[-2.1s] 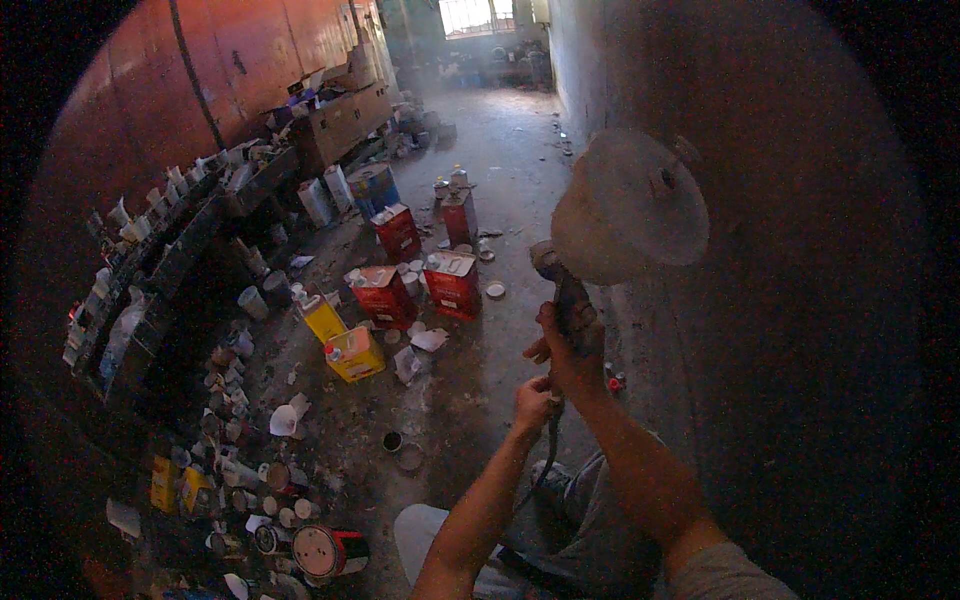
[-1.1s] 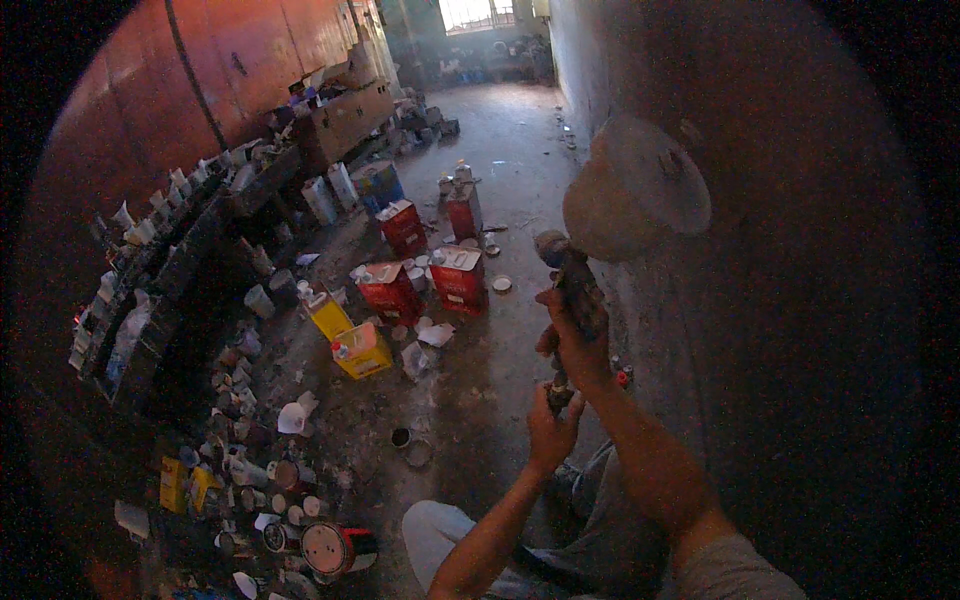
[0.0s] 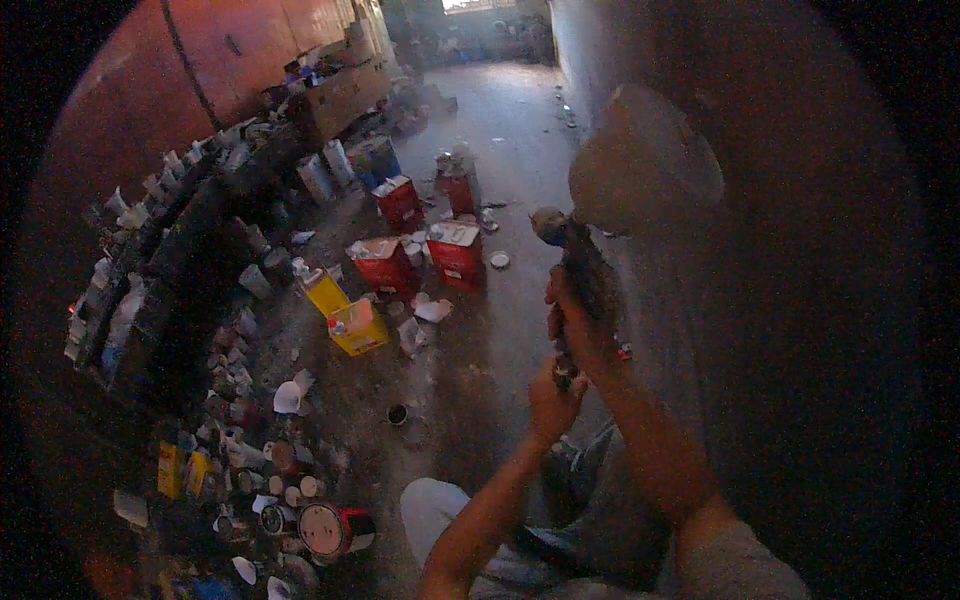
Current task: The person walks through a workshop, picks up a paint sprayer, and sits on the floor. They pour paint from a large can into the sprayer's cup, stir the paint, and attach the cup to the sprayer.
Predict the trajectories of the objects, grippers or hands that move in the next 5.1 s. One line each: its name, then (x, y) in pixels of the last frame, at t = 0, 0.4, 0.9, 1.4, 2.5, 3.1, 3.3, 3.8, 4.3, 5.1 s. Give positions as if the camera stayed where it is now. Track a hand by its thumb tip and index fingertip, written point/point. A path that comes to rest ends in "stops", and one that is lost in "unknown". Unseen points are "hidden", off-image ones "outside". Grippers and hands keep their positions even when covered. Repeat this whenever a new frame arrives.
paint spray gun with plastic cup: (585, 240) (570, 245) (483, 250) (457, 257) (438, 254) (428, 254) (424, 254) (432, 252) (426, 251) (593, 227)
round spray cup lid: (670, 142) (628, 139) (393, 204) (349, 213) (310, 211) (312, 216) (312, 219) (322, 229) (320, 223) (673, 120)
black air hose: (562, 382) (568, 430) (588, 468) (595, 475) (586, 376) (585, 375) (582, 374) hidden hidden (566, 382)
left hand: (583, 373)/(570, 367) (563, 330)/(539, 331) (515, 298)/(493, 291) (484, 296)/(467, 305) (469, 286)/(449, 314) (465, 288)/(443, 313) (465, 290)/(445, 315) (476, 296)/(452, 300) (469, 288)/(450, 303) (563, 382)/(550, 383)
right hand: (556, 272)/(553, 274) (545, 279)/(543, 274) (492, 299)/(508, 275) (472, 311)/(495, 279) (460, 308)/(477, 281) (456, 305)/(474, 283) (452, 310)/(469, 285) (453, 310)/(474, 283) (458, 314)/(475, 281) (568, 265)/(568, 282)

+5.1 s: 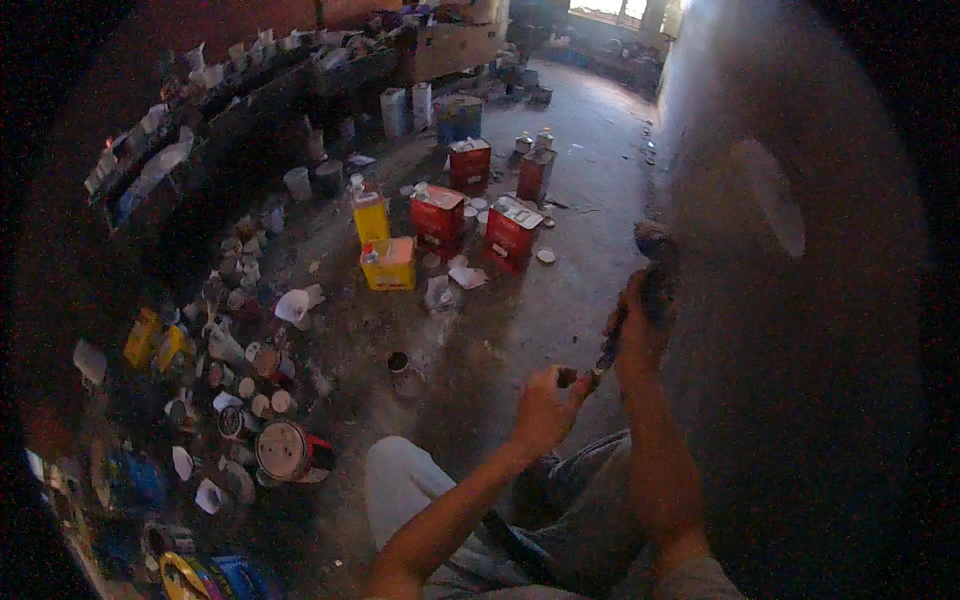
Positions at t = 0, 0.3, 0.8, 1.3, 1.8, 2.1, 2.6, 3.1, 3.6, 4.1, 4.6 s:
paint spray gun with plastic cup: (667, 255) (671, 249) (597, 217) (213, 515) (209, 572) (230, 568) (262, 579) (269, 571) (268, 572) (289, 575) outside
round spray cup lid: (768, 198) (787, 162) (688, 103) (138, 547) hidden (154, 594) (197, 562) (216, 565) (221, 560) (248, 554) (263, 474)
black air hose: (588, 384) (585, 395) (515, 463) outside outside outside outside outside outside outside outside
left hand: (587, 382)/(570, 380) (570, 395)/(555, 395) (502, 402)/(477, 387) (263, 539)/(236, 524) (254, 580)/(219, 580) (278, 591)/(237, 586) outside (289, 560)/(243, 567) (282, 555)/(241, 564) (314, 572)/(263, 560) outside
right hand: (635, 279)/(626, 294) (632, 278)/(617, 299) (553, 262)/(553, 260) (270, 540)/(258, 513) outside/(125, 549) (193, 572)/(161, 547) (229, 569)/(204, 541) (249, 563)/(220, 547) (256, 552)/(218, 558) (260, 519)/(244, 565) (308, 429)/(267, 450)

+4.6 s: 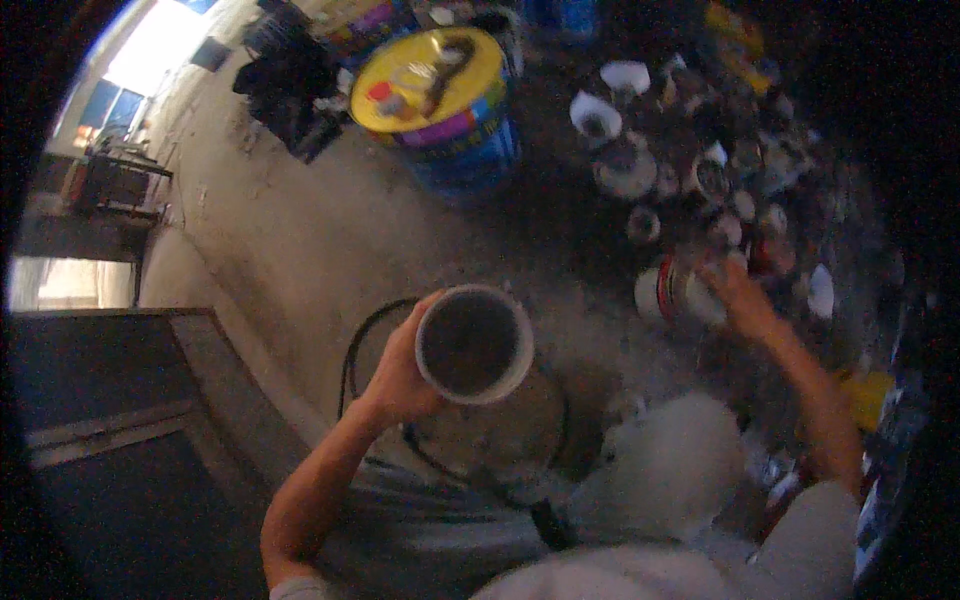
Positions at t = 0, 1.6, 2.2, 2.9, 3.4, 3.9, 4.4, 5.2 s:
paint spray gun with plastic cup: (473, 345) (332, 305) (343, 371) (356, 343) (349, 347) (342, 344) (310, 360) (383, 354)
round spray cup lid: (702, 292) hidden (675, 345) stops
large blue can with yellow top: (438, 108) (451, 126) (332, 209) (340, 234) (328, 245) (331, 239) (333, 201) (408, 187)
wooden-handled paintbrush: (444, 72) (440, 76) (328, 209) (314, 321) (302, 328) (302, 327) (322, 241) (371, 173)
small red can cap: (379, 91) hidden hidden hidden hidden hidden hidden (385, 184)
black air hose: (367, 322) (425, 309) (329, 328) (317, 363) (319, 369) (315, 370) (398, 356) (340, 413)
left hand: (474, 388)/(458, 301) (354, 335)/(313, 289) (353, 401)/(325, 359) (363, 372)/(344, 339) (356, 377)/(335, 346) (352, 376)/(327, 342) (334, 398)/(301, 351) (410, 386)/(374, 341)
right hand: (721, 331)/(702, 266) (431, 84)/(445, 77) (329, 211)/(334, 207) (319, 324)/(335, 316) (301, 323)/(318, 320) (301, 323)/(319, 319) (293, 215)/(317, 213) (360, 177)/(393, 158)

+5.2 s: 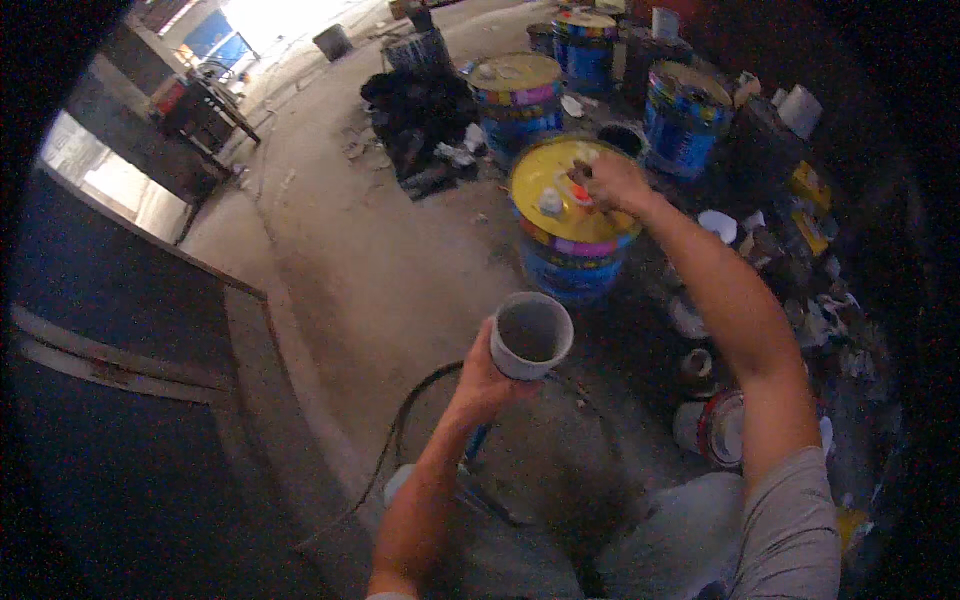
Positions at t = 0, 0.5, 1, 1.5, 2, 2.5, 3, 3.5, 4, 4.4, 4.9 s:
paint spray gun with plastic cup: (526, 339) (575, 368) (608, 382) (616, 386) (606, 385) (606, 385) (599, 384) (576, 396) (583, 388) (595, 388) (582, 382)
wooden-handled paintbrush: (585, 175) (663, 351) (655, 372) (656, 371) (651, 370) (647, 376) (637, 372) (635, 385) (664, 378) (675, 375) (653, 370)
small red can cap: (581, 193) (598, 181) stops
black air hose: (420, 390) (484, 371) (489, 371) (492, 365) (505, 366) (506, 361) (507, 363) (486, 359) (484, 360) (495, 359) (485, 361)
left hand: (541, 383)/(520, 322) (574, 405)/(572, 337) (597, 412)/(606, 353) (600, 411)/(612, 355) (595, 415)/(600, 356) (594, 415)/(602, 359) (593, 415)/(606, 365) (554, 418)/(547, 413) (558, 410)/(536, 395) (570, 409)/(546, 388) (553, 394)/(538, 391)
right hand: (566, 175)/(589, 179) (673, 352)/(662, 347) (653, 381)/(649, 371) (661, 377)/(660, 362) (665, 366)/(659, 364) (642, 388)/(640, 377) (635, 373)/(634, 374) (634, 390)/(634, 384) (666, 375)/(663, 368) (671, 380)/(670, 370) (657, 368)/(655, 367)

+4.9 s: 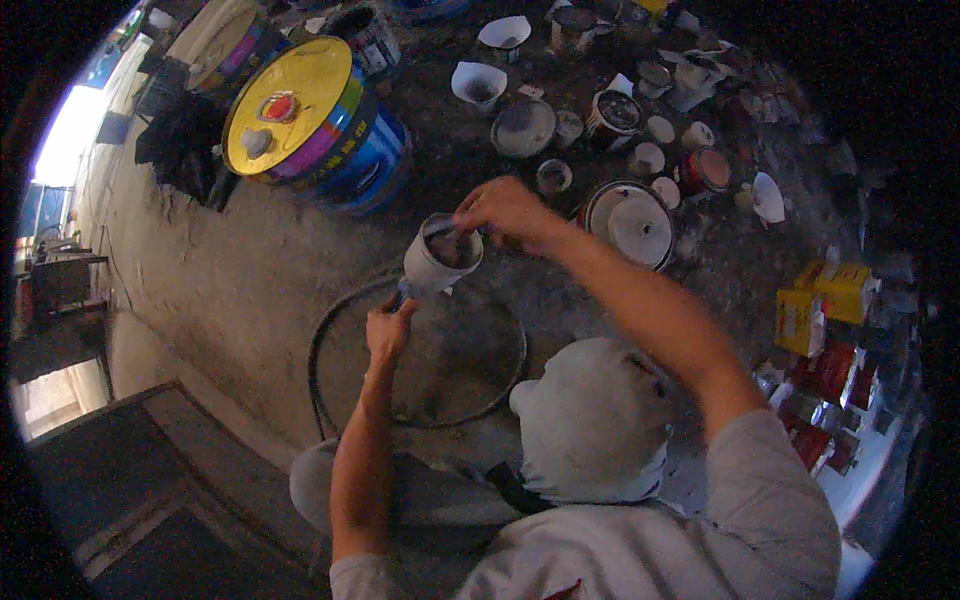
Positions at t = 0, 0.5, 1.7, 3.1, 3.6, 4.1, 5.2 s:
paint spray gun with plastic cup: (432, 267) (434, 264) (422, 260) (439, 267) (435, 267) (441, 258) (442, 247)
wooden-handled paintbrush: (458, 232) (463, 207) (458, 201) (465, 222) (467, 205) (457, 190) (537, 191)
left hand: (406, 299)/(398, 301) (415, 300)/(418, 312) (410, 295)/(405, 293) (421, 299)/(418, 311) (421, 303)/(424, 316) (427, 292)/(430, 304) (416, 285)/(403, 277)
right hand: (457, 229)/(463, 225) (462, 209)/(463, 202) (455, 205)/(459, 196) (455, 244)/(460, 230) (460, 196)/(464, 194) (453, 177)/(465, 176) (564, 165)/(569, 172)

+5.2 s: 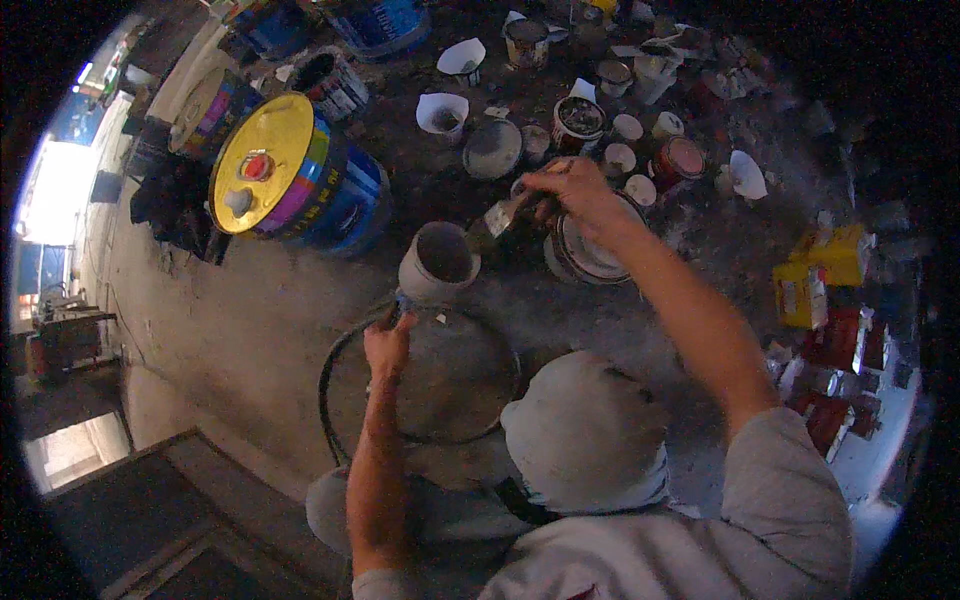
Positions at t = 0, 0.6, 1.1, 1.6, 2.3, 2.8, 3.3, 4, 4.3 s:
paint spray gun with plastic cup: (429, 277) (453, 266) (443, 283) (340, 264) (362, 292) (375, 297) (348, 295) (253, 311) (251, 323)
round spray cup lid: (603, 247) (603, 247) (602, 229) (428, 213) (451, 256) (451, 271) (440, 267) (298, 349) (291, 361)
wooden-handled paintbrush: (506, 211) (636, 188) hidden hidden hidden hidden hidden hidden hidden
black air hose: (334, 348) (334, 349) (329, 355) (424, 445) (430, 417) (419, 409) (436, 431) (423, 467) (424, 461)
left hand: (408, 317)/(396, 311) (427, 298)/(426, 291) (411, 310)/(418, 316) (326, 309)/(346, 322) (356, 332)/(312, 326) (365, 341)/(314, 325) (337, 353)/(319, 339) (309, 344)/(311, 342) (307, 347)/(306, 345)
right hand: (527, 182)/(534, 187) (626, 211)/(634, 181) (600, 254)/(604, 182) (426, 250)/(461, 168) (444, 296)/(459, 224) (444, 309)/(452, 242) (438, 312)/(448, 239) (363, 363)/(334, 274) (363, 358)/(325, 275)

